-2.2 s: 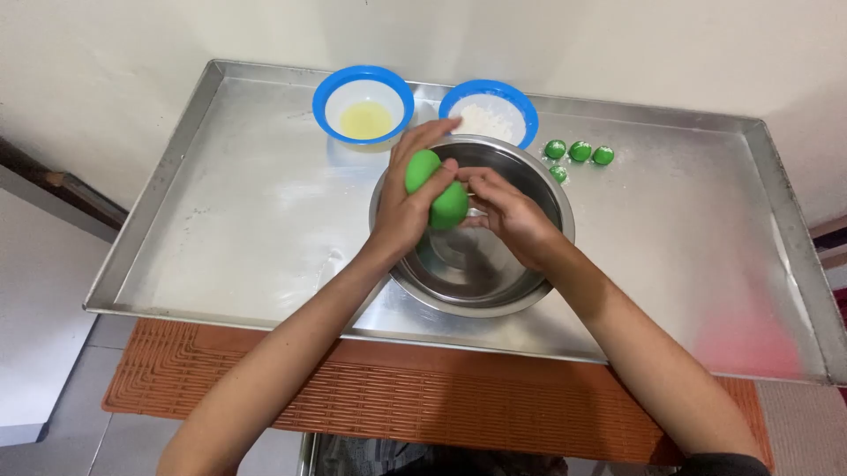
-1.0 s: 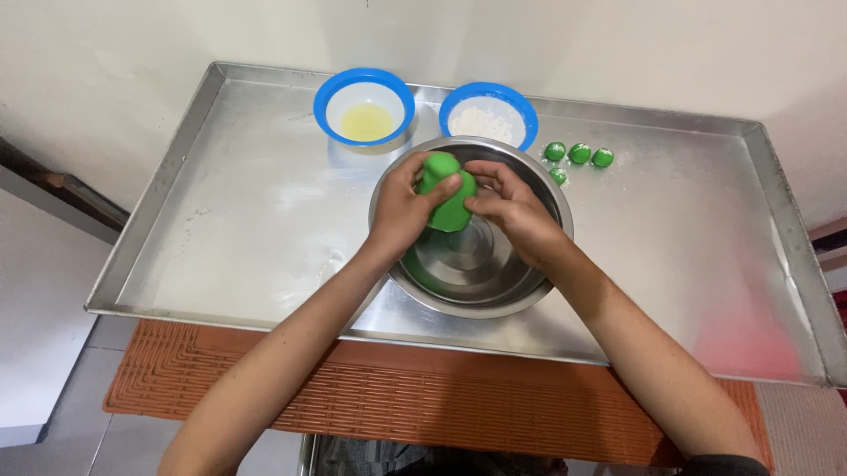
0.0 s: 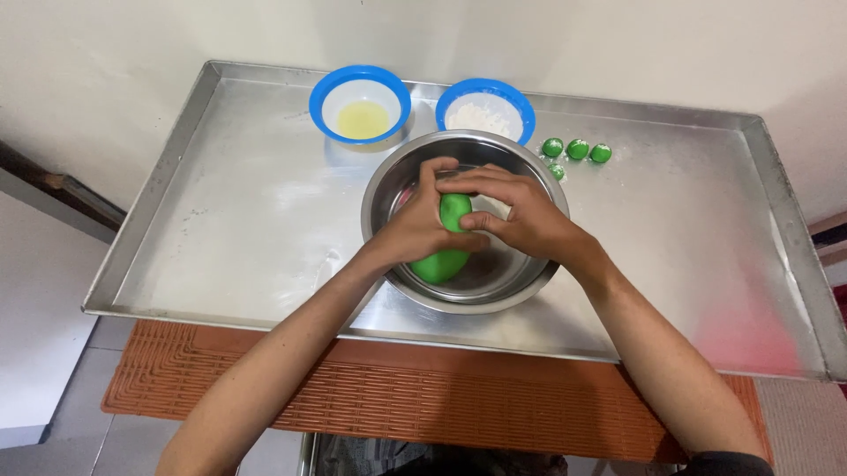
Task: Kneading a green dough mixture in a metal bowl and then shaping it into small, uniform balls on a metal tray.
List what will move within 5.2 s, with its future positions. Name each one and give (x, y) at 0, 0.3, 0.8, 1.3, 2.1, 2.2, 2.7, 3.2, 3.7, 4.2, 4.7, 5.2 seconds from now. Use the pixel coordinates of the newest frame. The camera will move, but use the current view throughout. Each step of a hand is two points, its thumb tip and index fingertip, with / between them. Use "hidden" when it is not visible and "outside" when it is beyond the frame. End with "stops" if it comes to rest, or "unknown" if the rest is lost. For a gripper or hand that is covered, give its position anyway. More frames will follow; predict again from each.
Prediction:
large green dough lump: (445, 241) (447, 242) (452, 225) (454, 215) (433, 211) (427, 200) (424, 207) (445, 203) (445, 205) (447, 216) (446, 219) (446, 233)
left hand: (481, 246)/(449, 160) (470, 236)/(448, 153) (469, 225)/(464, 208) (463, 215)/(456, 217) (459, 172)/(448, 196) (439, 156)/(438, 186) (433, 148)/(449, 184) (473, 201)/(443, 181) (455, 214)/(438, 172) (468, 219)/(451, 190) (461, 198)/(457, 193) (477, 222)/(468, 212)
right hand: (462, 230)/(439, 187) (457, 228)/(450, 198) (470, 190)/(460, 183) (464, 188)/(458, 181) (485, 168)/(477, 137) (482, 171)/(476, 140) (479, 170)/(474, 146) (481, 172)/(474, 154) (449, 224)/(441, 186) (471, 199)/(464, 184) (471, 201)/(448, 177) (478, 201)/(456, 185)

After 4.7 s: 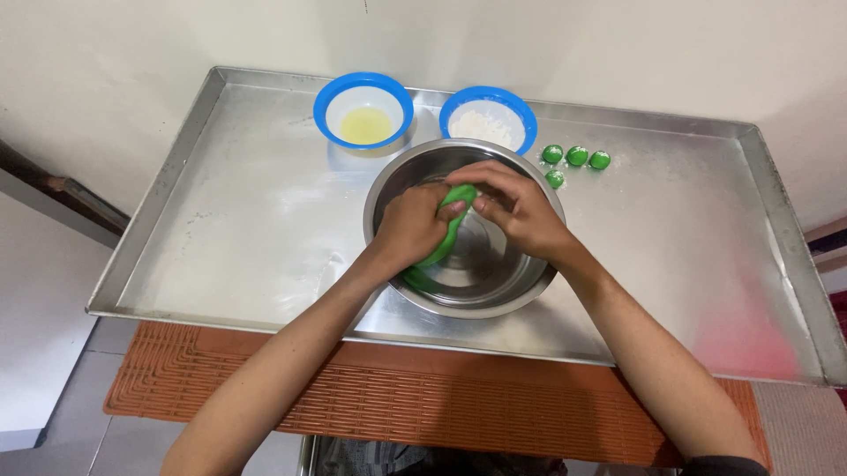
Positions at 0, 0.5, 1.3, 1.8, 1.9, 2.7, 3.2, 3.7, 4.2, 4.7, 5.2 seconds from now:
large green dough lump: (449, 225) (449, 238) (446, 223) (429, 228) (431, 228) (449, 241) (451, 245) (468, 249) (470, 249) (479, 245) (468, 226)
small green dough piece: hidden hidden hidden hidden hidden hidden hidden (453, 211) (439, 198) (365, 153) (420, 188)
left hand: (463, 203)/(460, 199) (479, 228)/(470, 218) (466, 195)/(463, 203) (469, 208)/(443, 226) (470, 197)/(447, 223) (466, 221)/(455, 208) (481, 218)/(475, 204) (477, 199)/(451, 211) (463, 181)/(433, 202) (386, 125)/(384, 158) (455, 190)/(415, 184)
right hand: (473, 207)/(451, 183) (480, 207)/(459, 191) (474, 207)/(467, 148) (487, 203)/(472, 148) (484, 204)/(472, 150) (478, 208)/(463, 172) (448, 288)/(434, 249) (457, 261)/(440, 248) (448, 244)/(463, 246) (459, 233)/(473, 233) (467, 190)/(472, 166)

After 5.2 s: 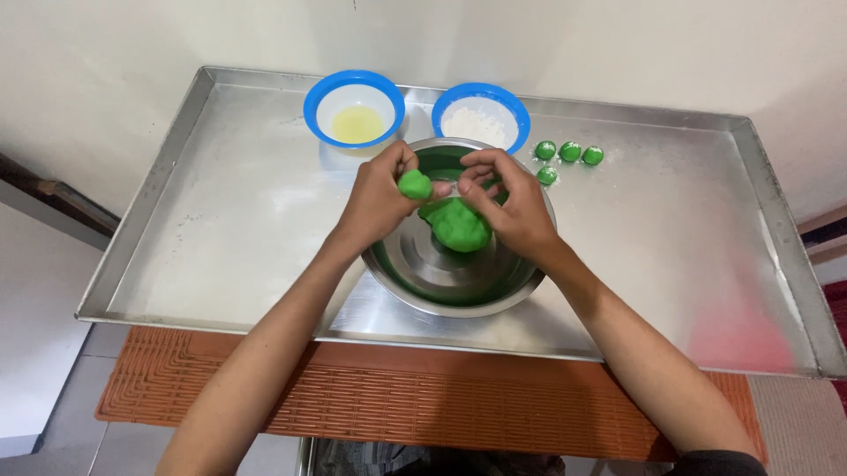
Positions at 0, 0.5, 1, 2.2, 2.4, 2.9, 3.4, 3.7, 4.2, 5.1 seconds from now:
small green dough piece: (414, 185) (437, 198) (457, 170) (497, 156) (497, 156) (495, 157) (496, 158) stops
left hand: (450, 187)/(409, 181) (433, 208)/(430, 180) (443, 179)/(443, 164) (437, 173)/(440, 161) (443, 201)/(448, 171) (449, 244)/(454, 201) (445, 219)/(444, 212) (455, 239)/(446, 201) (442, 208)/(444, 206) (458, 217)/(450, 201)
right hand: (462, 187)/(466, 161) (446, 219)/(446, 189) (467, 183)/(463, 160) (501, 152)/(497, 145) (499, 153)/(494, 146) (496, 157)/(492, 149) (497, 154)/(493, 147) (497, 154)/(495, 146) (499, 154)/(495, 147) (504, 151)/(501, 145)

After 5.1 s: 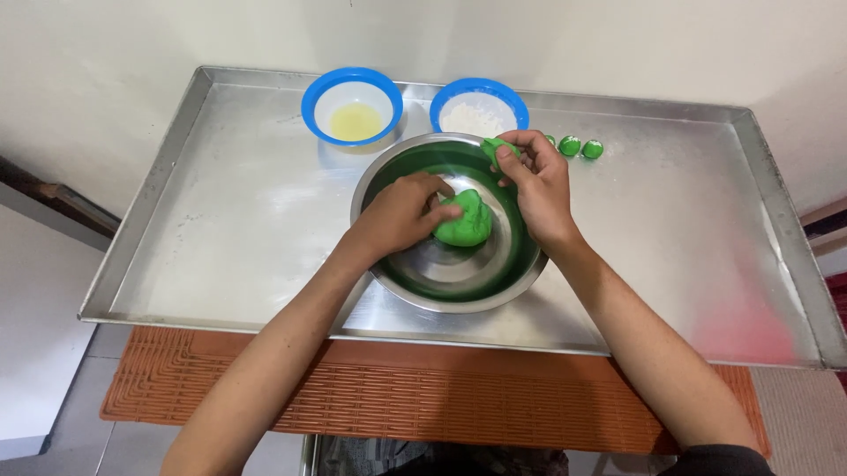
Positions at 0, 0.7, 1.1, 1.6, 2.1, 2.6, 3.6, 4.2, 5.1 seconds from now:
large green dough lump: (462, 219) (460, 225) (461, 225) (458, 246) (446, 196) (442, 195) (459, 186) (443, 179) (442, 214)
left hand: (457, 214)/(448, 199) (448, 228)/(450, 204) (450, 218)/(449, 197) (453, 283)/(466, 231) (459, 207)/(445, 167) (440, 197)/(432, 180) (450, 196)/(455, 151) (449, 169)/(433, 172) (458, 216)/(442, 159)

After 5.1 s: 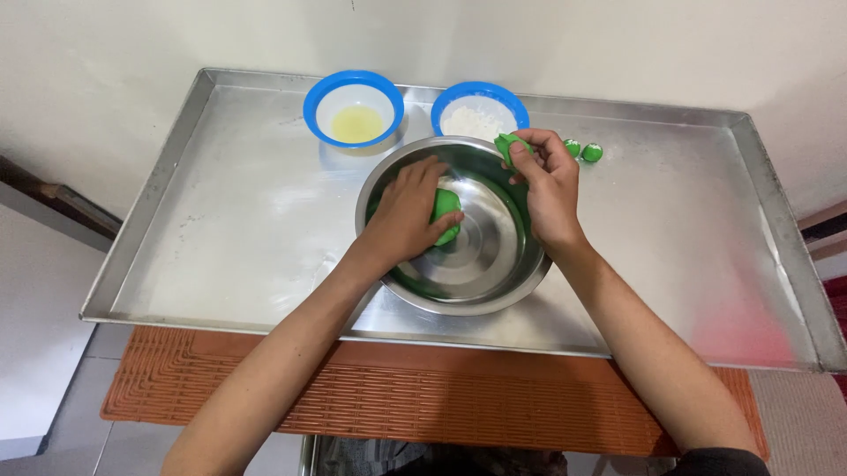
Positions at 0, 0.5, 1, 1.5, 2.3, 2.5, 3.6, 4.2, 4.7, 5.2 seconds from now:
large green dough lump: (443, 216) (441, 236) (443, 212) (430, 189) (450, 216) (453, 242) (454, 238) (468, 194) (437, 239) (432, 240)
left hand: (459, 218)/(444, 161) (459, 270)/(447, 218) (472, 197)/(451, 201) (449, 172)/(433, 179) (462, 188)/(454, 202) (461, 187)/(453, 183) (481, 225)/(437, 237) (470, 206)/(463, 180) (461, 222)/(454, 198) (464, 215)/(450, 209)

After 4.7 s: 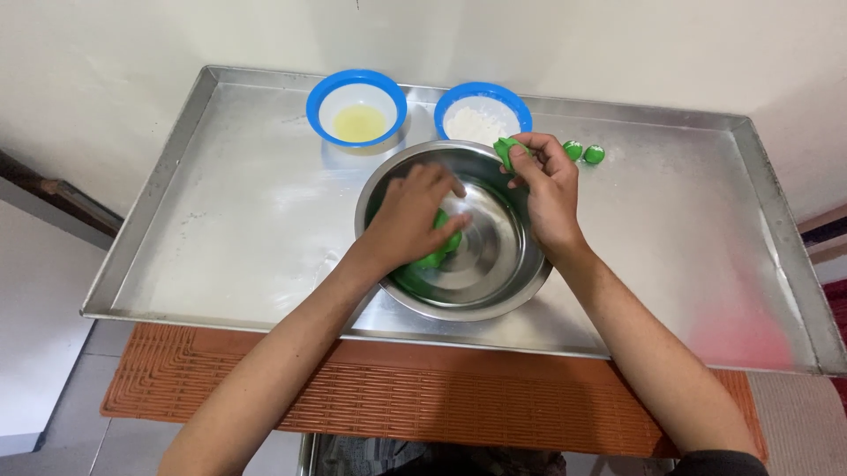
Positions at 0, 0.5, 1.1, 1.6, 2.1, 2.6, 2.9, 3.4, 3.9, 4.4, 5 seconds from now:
large green dough lump: (439, 239) (435, 240) (431, 223) (443, 220) (449, 235) (454, 229) (451, 214) (452, 217) (452, 215) (439, 268) (447, 222)
left hand: (463, 223)/(457, 198) (466, 215)/(453, 210) (452, 175)/(433, 205) (451, 180)/(439, 207) (476, 229)/(471, 201) (458, 251)/(455, 204) (442, 221)/(454, 200) (469, 246)/(468, 169) (461, 217)/(450, 187) (460, 287)/(448, 254) (473, 198)/(444, 198)

